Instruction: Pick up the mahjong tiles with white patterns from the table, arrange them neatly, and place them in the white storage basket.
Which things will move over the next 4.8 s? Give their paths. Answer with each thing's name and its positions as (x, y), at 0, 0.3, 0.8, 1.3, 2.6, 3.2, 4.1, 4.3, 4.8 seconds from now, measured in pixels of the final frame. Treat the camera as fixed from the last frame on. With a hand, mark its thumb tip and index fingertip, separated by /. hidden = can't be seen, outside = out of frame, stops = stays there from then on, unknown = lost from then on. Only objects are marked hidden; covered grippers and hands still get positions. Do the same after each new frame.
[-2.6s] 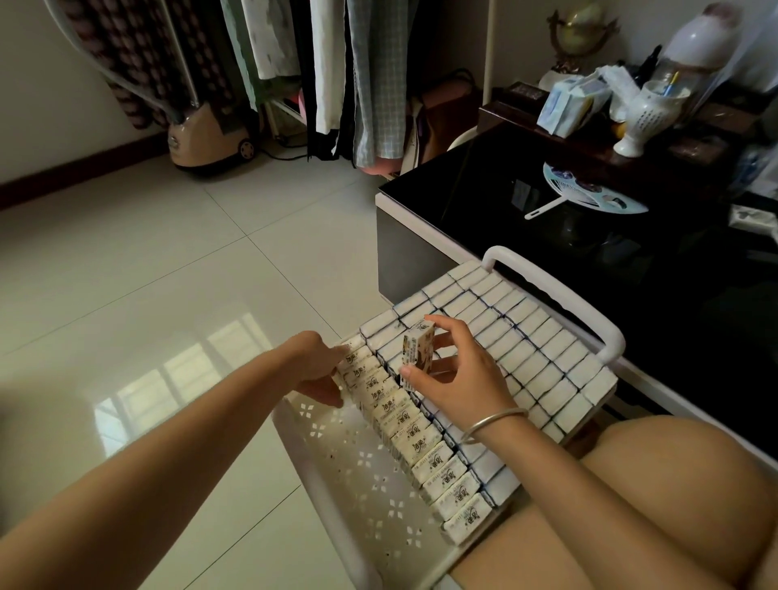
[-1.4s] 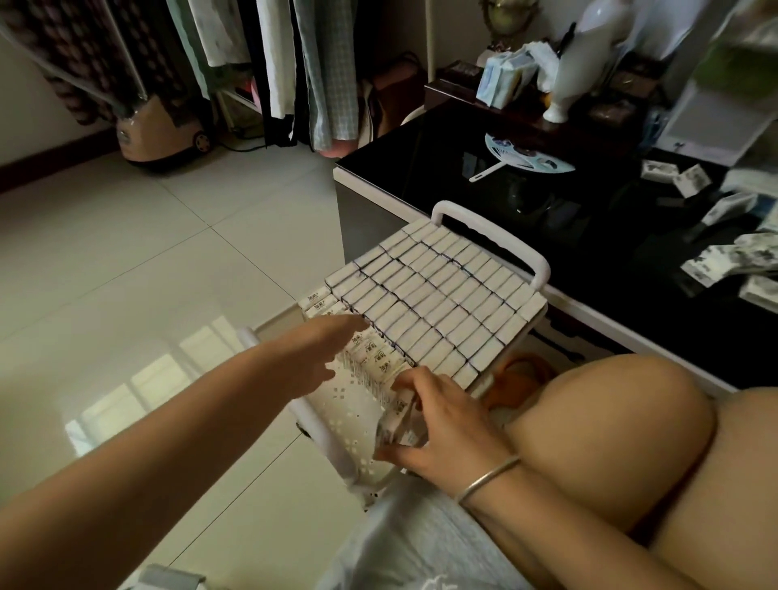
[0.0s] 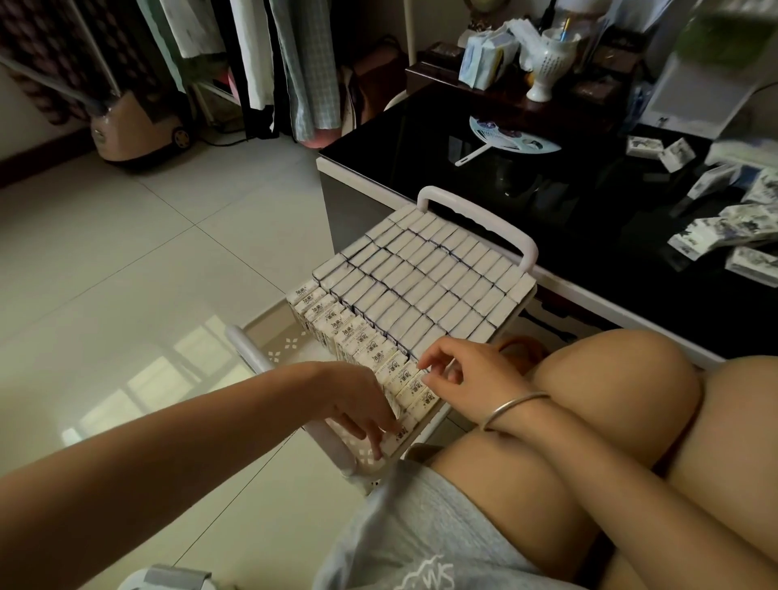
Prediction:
white patterned tile box: (711, 231) (711, 231) (711, 231) (711, 231) (508, 238) (341, 340) (368, 411) (373, 407) (381, 396)
white patterned tile box: (754, 264) (754, 264) (754, 264) (754, 264) (552, 247) (372, 389) (385, 417) (388, 414) (394, 408)
left hand: (393, 426)/(384, 433) (398, 421)/(385, 436) (508, 333)/(502, 344) (686, 269)/(689, 247) (491, 251)/(493, 207) (338, 345)/(347, 307) (358, 420)/(377, 405) (368, 431)/(380, 404) (372, 418)/(373, 410)
right hand: (421, 373)/(418, 367) (417, 367)/(414, 363) (514, 304)/(510, 298) (744, 282)/outside (541, 256)/(559, 210) (357, 406)/(361, 355) (356, 443)/(384, 390) (355, 444)/(377, 383) (363, 421)/(380, 374)

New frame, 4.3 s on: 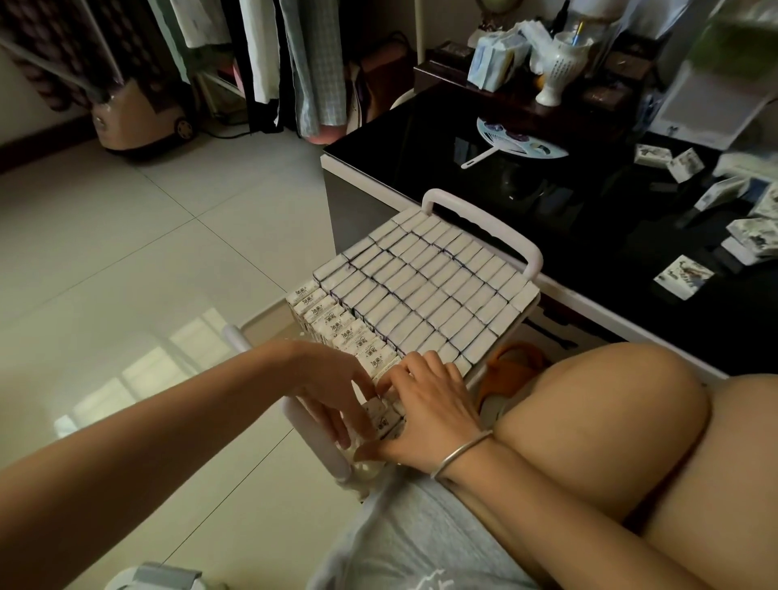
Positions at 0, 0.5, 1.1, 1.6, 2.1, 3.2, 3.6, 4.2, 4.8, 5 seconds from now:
white patterned tile box: (683, 276) (683, 276) (683, 276) (683, 276) (684, 279) (618, 247) (506, 254) (323, 359) (356, 386) (360, 383)
white patterned tile box: outside outside outside outside outside (687, 247) (541, 245) (360, 383) (365, 399) (371, 394)
left hand: (365, 438)/(378, 410) (369, 424)/(371, 415) (369, 428)/(369, 421) (403, 356)/(386, 362) (685, 285)/(688, 267) (627, 268)/(648, 224) (523, 270)/(537, 214) (311, 368)/(347, 337) (356, 405)/(349, 388) (354, 402)/(349, 393)
right hand: (352, 451)/(376, 389) (361, 429)/(379, 380) (371, 408)/(380, 370) (473, 320)/(461, 308) (754, 309)/(753, 285) (661, 266)/(684, 225) (512, 274)/(534, 222) (324, 397)/(360, 345) (322, 422)/(371, 365) (345, 402)/(386, 355)

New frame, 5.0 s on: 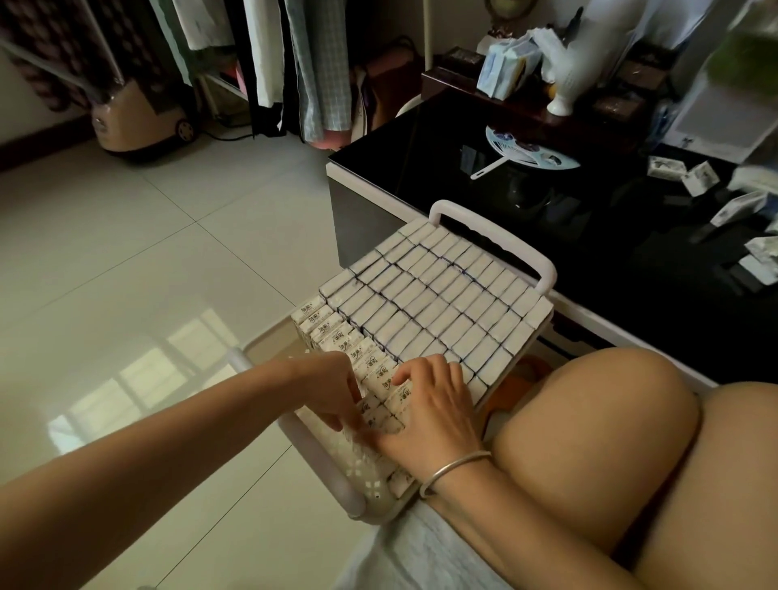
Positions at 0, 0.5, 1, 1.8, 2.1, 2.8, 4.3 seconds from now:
white patterned tile box: (765, 251) (765, 251) (765, 251) (765, 251) (767, 256) outside (492, 307)
white patterned tile box: outside outside outside outside outside outside (473, 295)
left hand: (363, 429)/(357, 417) (355, 435)/(352, 432) (364, 425)/(339, 415) (733, 289)/(738, 284) (730, 286)/(736, 272) outside (475, 316)/(489, 264)
right hand: (354, 432)/(397, 381) (385, 389)/(414, 371) (400, 373)/(412, 363) outside (762, 268)/outside outside (456, 330)/(485, 264)

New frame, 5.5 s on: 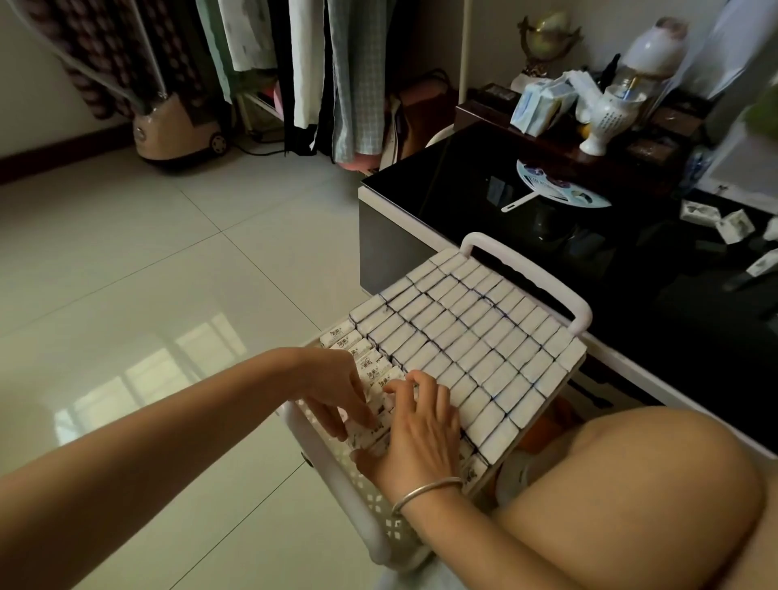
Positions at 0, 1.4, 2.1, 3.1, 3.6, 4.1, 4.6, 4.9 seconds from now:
white patterned tile box: (374, 440) hidden hidden hidden hidden (374, 424) hidden hidden
white patterned tile box: (735, 226) (735, 226) hidden (688, 287) (513, 331) (330, 344) (338, 386) (338, 406)
white patterned tile box: (763, 263) (763, 263) (763, 263) (752, 305) (564, 329) (400, 371) (352, 401) (356, 405)
left hand: (371, 428)/(361, 422) (699, 312)/(709, 320) (748, 239)/outside (695, 313)/(697, 258) (509, 347)/(527, 295) (325, 359)/(348, 318) (331, 405)/(355, 366) (347, 404)/(342, 395)
right hand: (358, 457)/(386, 395) (753, 355)/(734, 329) outside (757, 293)/(763, 263) (535, 324)/(548, 298) (379, 390)/(395, 341) (331, 422)/(365, 384) (323, 414)/(368, 385)

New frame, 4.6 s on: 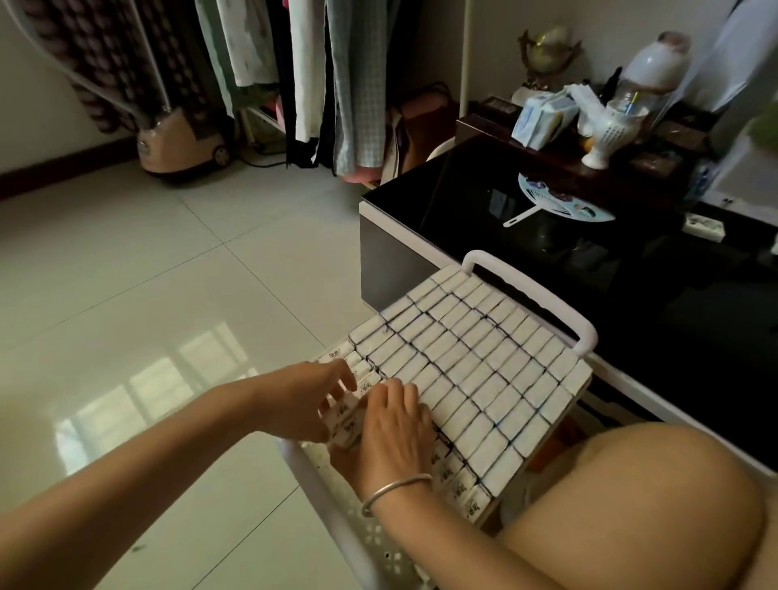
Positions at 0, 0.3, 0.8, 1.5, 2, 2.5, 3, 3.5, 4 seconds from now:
white patterned tile box: (337, 411) (337, 431) (342, 428) hidden hidden hidden hidden hidden hidden
white patterned tile box: (704, 226) (704, 226) (704, 226) (704, 226) (704, 226) (725, 239) (717, 290) (678, 288) (572, 331)
white patterned tile box: outside outside outside outside outside outside (766, 285) (716, 314) (588, 339)
left hand: (329, 431)/(355, 390) (346, 428)/(341, 418) (331, 427)/(343, 408) (526, 325)/(529, 327) (733, 286)/(740, 272) (715, 256)/(722, 228) (717, 305)/(728, 262) (662, 310)/(691, 274) (578, 364)/(594, 311)
right hand: (330, 449)/(365, 409) (322, 440)/(368, 409) (321, 461)/(365, 402) (591, 355)/(562, 335) outside outside (758, 292)/outside (709, 333)/(741, 279) (564, 369)/(601, 315)

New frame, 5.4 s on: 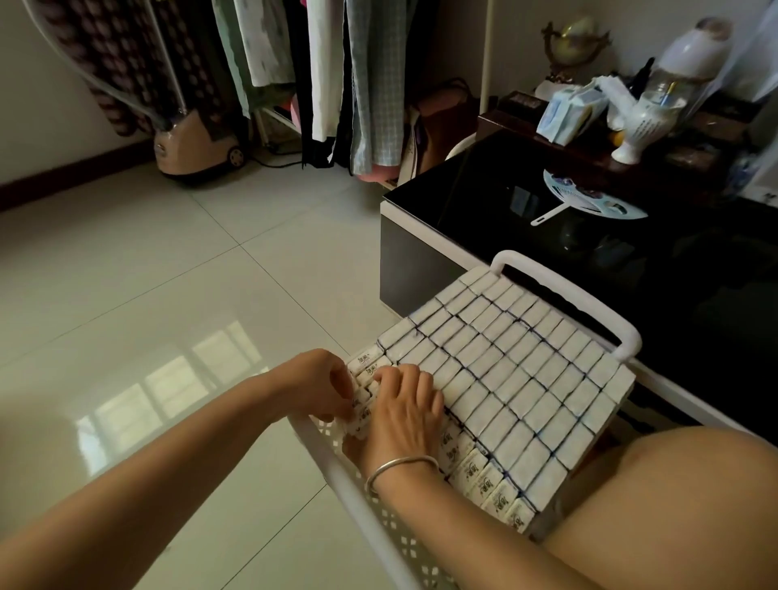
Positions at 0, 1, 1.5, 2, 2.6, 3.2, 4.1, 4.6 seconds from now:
white patterned tile box: outside outside outside outside outside outside outside (542, 303)
white patterned tile box: outside outside outside outside outside outside outside (581, 307)
left hand: (348, 416)/(346, 401) (365, 345)/(366, 354) (719, 343)/(728, 352) outside outside outside outside (556, 340)/(570, 287)
right hand: (361, 425)/(378, 384) (402, 384)/(410, 373) (755, 359)/(747, 351) outside outside outside outside (536, 332)/(572, 283)

